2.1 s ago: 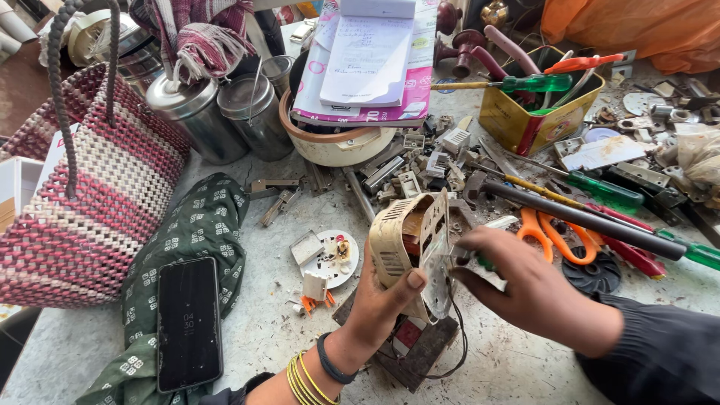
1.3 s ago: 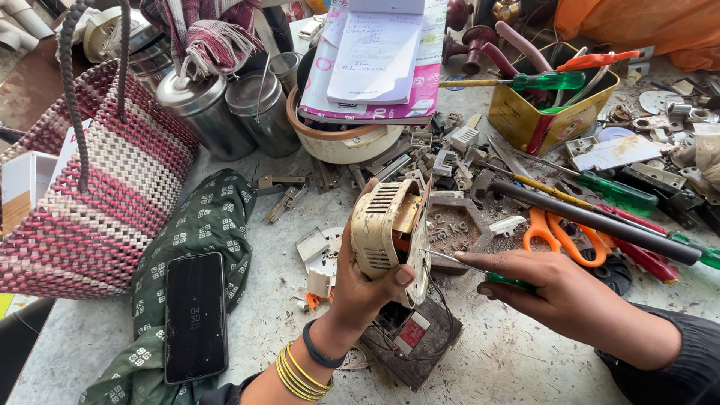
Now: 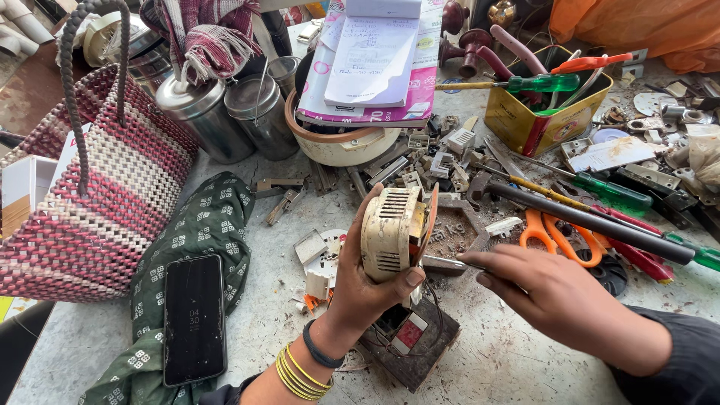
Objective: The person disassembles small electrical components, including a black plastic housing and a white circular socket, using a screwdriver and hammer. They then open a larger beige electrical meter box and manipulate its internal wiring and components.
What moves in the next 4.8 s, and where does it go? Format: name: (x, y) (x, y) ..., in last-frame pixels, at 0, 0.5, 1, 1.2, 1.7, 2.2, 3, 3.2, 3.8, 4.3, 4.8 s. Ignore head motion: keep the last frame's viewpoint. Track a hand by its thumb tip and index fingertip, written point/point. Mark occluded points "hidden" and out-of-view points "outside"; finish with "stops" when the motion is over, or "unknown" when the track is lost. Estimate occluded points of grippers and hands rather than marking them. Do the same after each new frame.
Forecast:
beige vented electrical box: (396, 236) (388, 237) (390, 240) (394, 243) (398, 242) (408, 242) (414, 242) (403, 239) (395, 235) stops
small green-handled screwdriver: (475, 268) (478, 278) (479, 278) (481, 281) (489, 266) (479, 281) (480, 277) (466, 267) (462, 265) (474, 268) (476, 267)
left hand: (420, 275)/(378, 190) (405, 270)/(371, 193) (405, 274)/(373, 194) (414, 277)/(379, 195) (418, 266)/(388, 197) (427, 285)/(390, 194) (434, 285)/(392, 194) (427, 277)/(384, 192) (421, 268)/(377, 188) (414, 260)/(376, 190) (410, 260)/(383, 196)
right hand: (486, 285)/(466, 255) (485, 295)/(458, 266) (487, 294)/(461, 271) (482, 297)/(457, 268) (506, 281)/(452, 249) (495, 291)/(470, 275) (489, 292)/(468, 265) (492, 291)/(467, 260) (492, 289)/(465, 256) (485, 286)/(468, 255) (483, 282)/(477, 256)

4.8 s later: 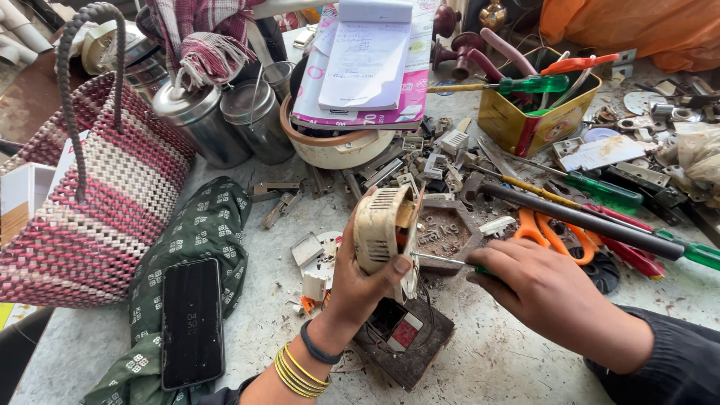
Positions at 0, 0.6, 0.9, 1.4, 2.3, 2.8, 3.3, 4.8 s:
beige vented electrical box: (387, 236) (392, 230) (396, 231) (379, 221) (400, 231) (402, 227) (406, 235) (401, 233)
small green-handled screwdriver: (470, 267) (441, 239) (443, 239) (471, 219) (453, 234) (463, 230) (458, 241) (489, 269)
left hand: (403, 260)/(377, 198) (393, 246)/(386, 206) (398, 248)/(385, 204) (375, 236)/(367, 196) (398, 247)/(381, 192) (375, 230)/(386, 204) (408, 261)/(386, 193) (416, 273)/(403, 205)
right hand: (477, 281)/(472, 255) (434, 250)/(431, 231) (434, 250)/(435, 233) (464, 231)/(463, 214) (429, 286)/(442, 179) (455, 252)/(454, 174) (437, 283)/(445, 180) (467, 258)/(466, 225)

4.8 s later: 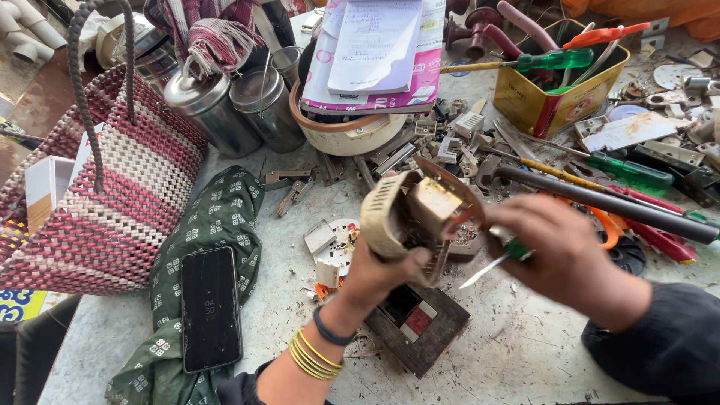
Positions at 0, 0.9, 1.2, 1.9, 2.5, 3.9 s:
beige vented electrical box: (414, 219) (380, 198) (392, 201) (422, 214) (426, 226) (462, 180)
small green-handled screwdriver: (506, 254) (534, 201) (539, 203) (557, 211) stops
left hand: (430, 260)/(416, 191) (358, 200)/(366, 182) (381, 218)/(385, 190) (428, 243)/(396, 183) (422, 246)/(415, 205) (420, 236)/(413, 209)
right hand: (483, 243)/(481, 210) (519, 216)/(524, 189) (483, 246)/(473, 220) (456, 277)/(444, 256) (457, 287)/(463, 279) (487, 250)/(487, 221)

